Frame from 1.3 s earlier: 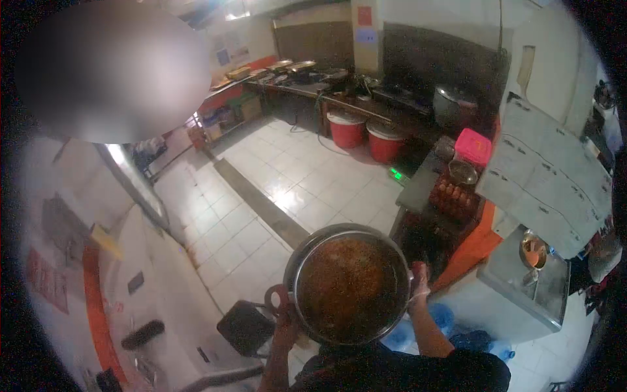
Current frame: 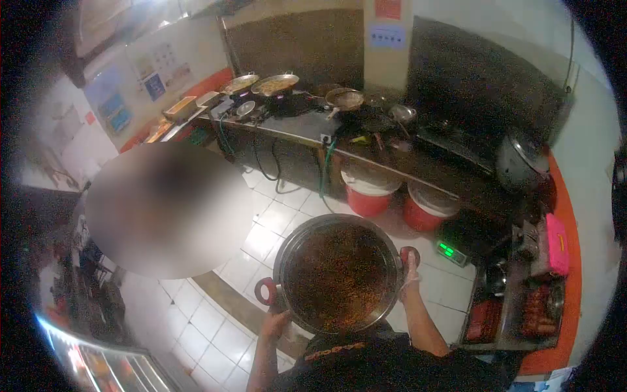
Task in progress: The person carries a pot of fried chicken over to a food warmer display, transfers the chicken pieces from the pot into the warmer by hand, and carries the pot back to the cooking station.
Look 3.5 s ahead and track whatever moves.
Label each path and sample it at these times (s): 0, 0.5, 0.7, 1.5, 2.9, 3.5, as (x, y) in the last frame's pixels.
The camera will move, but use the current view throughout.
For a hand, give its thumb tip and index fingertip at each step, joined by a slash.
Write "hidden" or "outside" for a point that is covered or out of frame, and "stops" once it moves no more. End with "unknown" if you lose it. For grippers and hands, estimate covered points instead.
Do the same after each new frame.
steel pot with red handles: (338, 274) (276, 167) (268, 150) (293, 123) (300, 112) (300, 112)
left hand: (289, 310)/(284, 297) (246, 185)/(244, 181) (241, 166)/(241, 164) (274, 126)/(275, 128) (243, 101)/(243, 103) (254, 100)/(255, 102)
right hand: (413, 253)/(397, 253) (320, 140)/(319, 147) (305, 125)/(305, 130) (322, 113)/(319, 119) (260, 89)/(265, 92) (255, 106)/(259, 105)

